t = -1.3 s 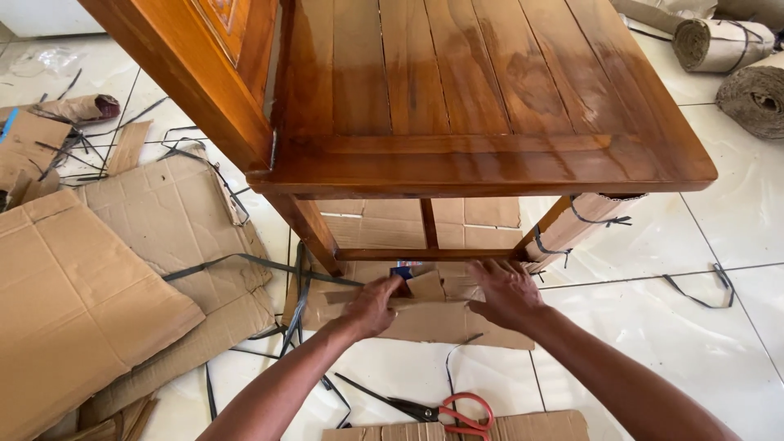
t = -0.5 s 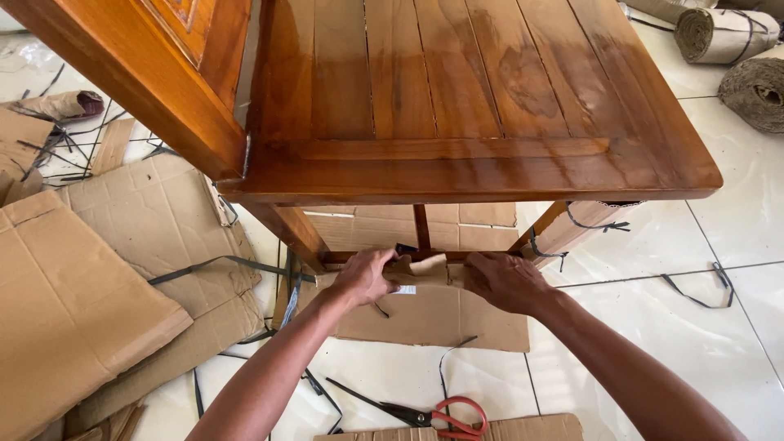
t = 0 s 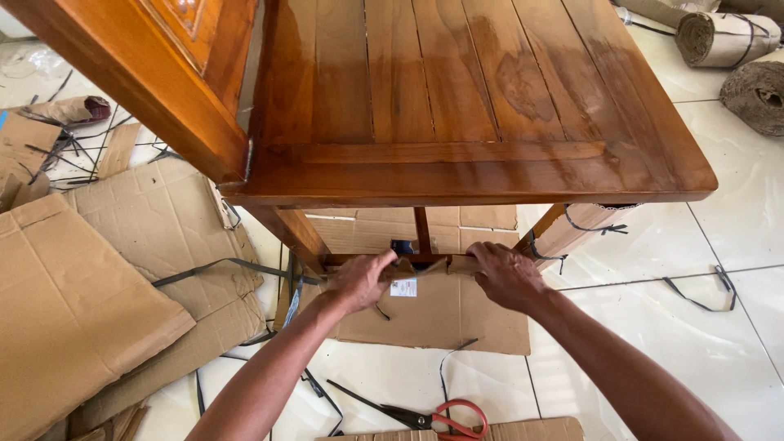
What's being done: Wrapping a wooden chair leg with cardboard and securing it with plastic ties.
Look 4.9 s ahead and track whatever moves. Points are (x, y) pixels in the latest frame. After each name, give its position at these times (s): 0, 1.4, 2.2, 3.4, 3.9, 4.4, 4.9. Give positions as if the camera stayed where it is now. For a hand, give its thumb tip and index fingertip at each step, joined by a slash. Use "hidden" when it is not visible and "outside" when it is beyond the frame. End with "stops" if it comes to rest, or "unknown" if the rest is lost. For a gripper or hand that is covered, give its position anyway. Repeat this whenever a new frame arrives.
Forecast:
brown cardboard strip: (424, 269) (436, 251) (435, 250) stops
left hand: (390, 284)/(400, 260) (420, 272)/(420, 239) (404, 254)/(403, 235) (375, 257)/(377, 251) (390, 262)/(388, 250) (389, 255)/(388, 249) (387, 262)/(387, 250)
right hand: (479, 275)/(475, 260) (492, 259)/(482, 250) (475, 261)/(478, 253) (473, 265)/(477, 252) (476, 261)/(477, 252) (466, 264)/(449, 222) (450, 265)/(454, 244)

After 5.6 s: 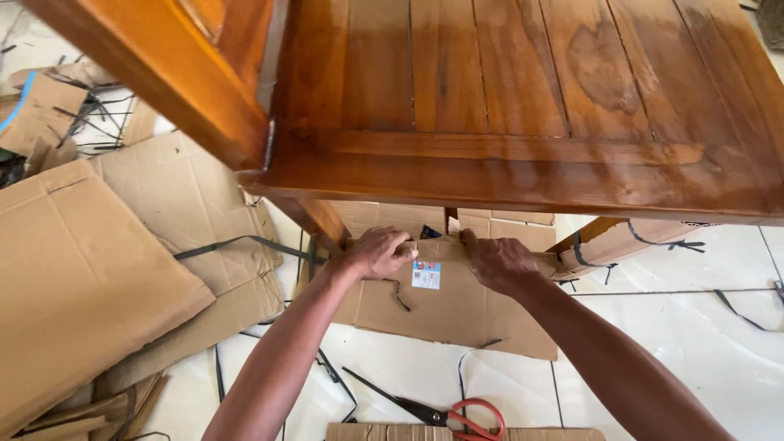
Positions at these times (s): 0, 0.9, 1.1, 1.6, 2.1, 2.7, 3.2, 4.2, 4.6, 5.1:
black plastic tie: (461, 366) (461, 366) (461, 361) (510, 314) (500, 283) (497, 283) (517, 317) (514, 292) (514, 292) (513, 286)
left hand: (410, 252)/(399, 249) (407, 257)/(395, 235) (407, 259)/(395, 237) (399, 263)/(393, 249) (405, 266)/(398, 248) (491, 277)/(492, 257) (502, 262)/(495, 253) (504, 276)/(504, 259) (509, 274)/(503, 257) (529, 259)/(517, 242)
right hand: (477, 261)/(473, 252) (469, 346)/(460, 342) (445, 372)/(457, 378) (514, 297)/(510, 292) (513, 243)/(514, 257) (485, 270)/(497, 254) (531, 300)/(526, 291) (535, 268)/(529, 278) (536, 261)/(531, 276) (527, 255)/(525, 263)

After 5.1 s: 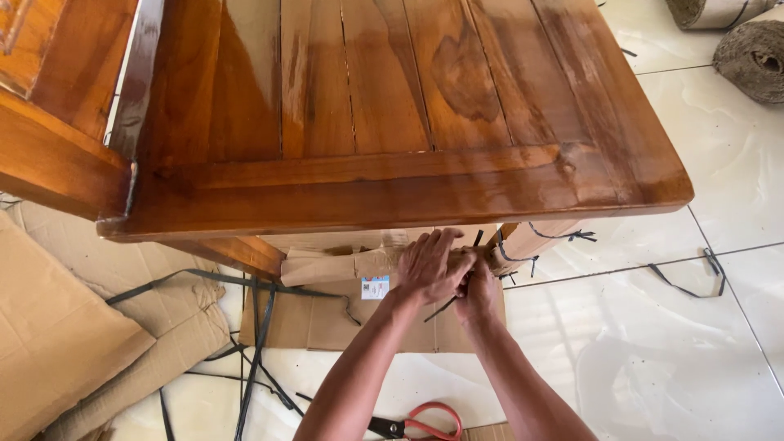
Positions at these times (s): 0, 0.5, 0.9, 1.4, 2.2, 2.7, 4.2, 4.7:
black plastic tie: (464, 282) (466, 277) (468, 262) stops
left hand: (468, 257)/(457, 241) (476, 242)/(477, 241) (470, 247)/(467, 249) (470, 258)/(466, 260) (470, 265)/(466, 267) (467, 270)/(469, 267) (471, 276)/(467, 260) (466, 265)/(464, 263)
right hand: (469, 251)/(469, 260) (470, 250)/(468, 262) (473, 280)/(462, 278) (465, 283)/(464, 271) (476, 277)/(470, 282) (474, 271)/(472, 273) stops

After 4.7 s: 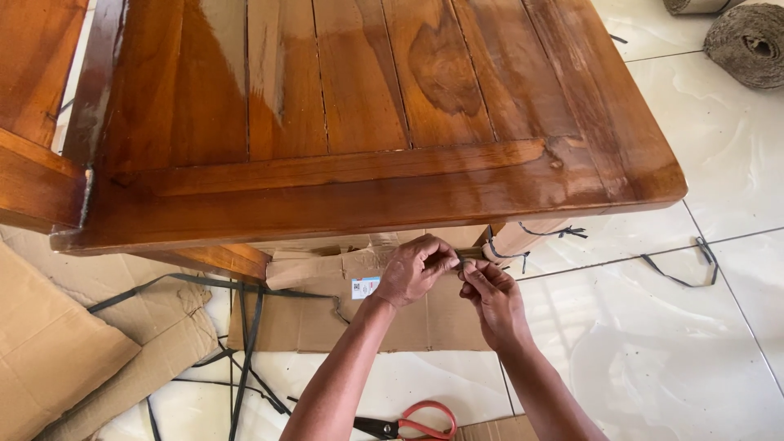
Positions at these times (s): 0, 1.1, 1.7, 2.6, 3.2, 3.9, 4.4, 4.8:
left hand: (455, 262)/(453, 259) (449, 247)/(440, 241) (443, 248)/(438, 264) (456, 258)/(455, 245) (451, 256)/(449, 250) (455, 259)/(440, 252) (455, 257)/(456, 253) (461, 256)/(460, 253)
right hand: (467, 267)/(465, 269) (463, 279)/(456, 276) (468, 287)/(460, 284) (463, 288)/(449, 286) (456, 275)/(449, 277) (461, 280)/(454, 280) (458, 269)/(457, 266) (465, 267)/(454, 269)

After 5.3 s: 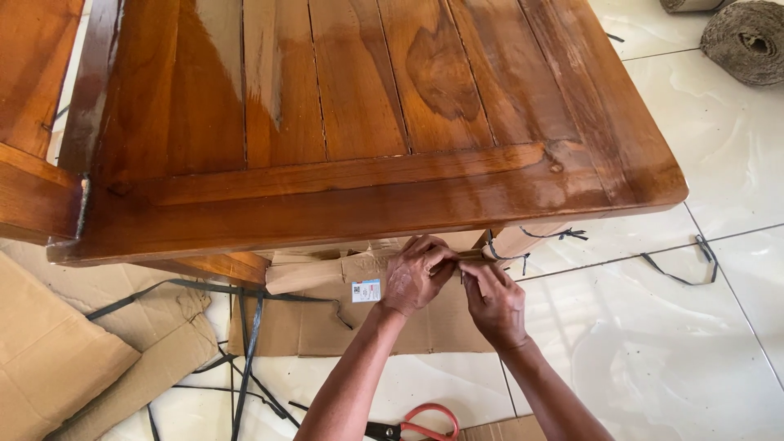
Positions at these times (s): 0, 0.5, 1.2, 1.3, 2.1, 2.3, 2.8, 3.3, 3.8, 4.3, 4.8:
black plastic tie: (458, 261) (455, 257) (447, 262) (448, 262) (454, 265) (456, 265) (452, 264) (456, 267) (456, 269) (463, 267) (472, 275)
left hand: (457, 263)/(455, 258) (451, 264)/(449, 262) (444, 261)/(444, 262) (446, 265)/(442, 264) (445, 263)/(445, 266) (446, 262)/(445, 263) (442, 255)/(442, 255) (447, 259)/(447, 259) (448, 260)/(447, 261) (459, 270)/(455, 253) (452, 282)/(453, 259)
right hand: (468, 271)/(460, 268) (461, 264)/(458, 262) (456, 272)/(453, 270) (456, 270)/(454, 270) (457, 281)/(457, 285) (459, 288)/(461, 289) (443, 322)/(443, 320) (459, 284)/(448, 284) (460, 292)/(447, 286) (460, 302)/(453, 294) (488, 323)/(478, 317)

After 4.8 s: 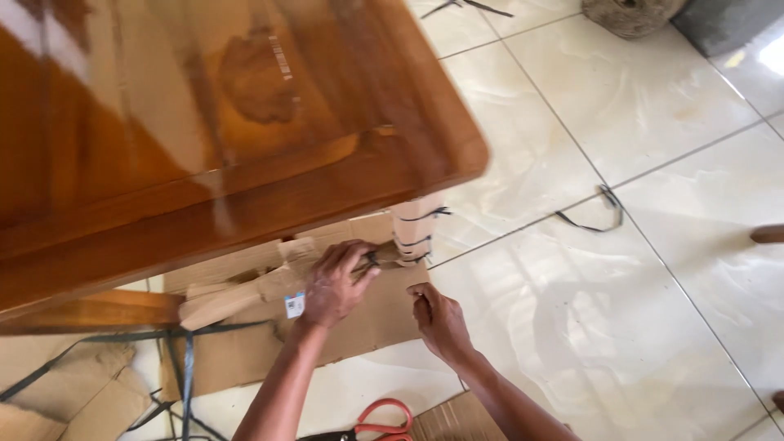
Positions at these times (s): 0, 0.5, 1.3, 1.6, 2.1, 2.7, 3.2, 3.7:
black plastic tie: (371, 258) (324, 261) stops
black plastic tie: (605, 230) (605, 230) (488, 226) (348, 334) (290, 342) (334, 312) (324, 299) (303, 296)
left hand: (376, 268)/(371, 246) (393, 329)/(390, 307) (304, 381)/(316, 375) (332, 366)/(352, 323) (308, 303)/(312, 280) (344, 272)/(334, 259) (339, 270)/(329, 260) (329, 280)/(328, 278)
right hand: (420, 300)/(411, 296) (499, 287)/(505, 272) (460, 264)/(455, 252) (364, 359)/(364, 357) (371, 329)/(374, 333) (364, 288)/(357, 288) (361, 270)/(360, 268) (352, 273)/(351, 271)

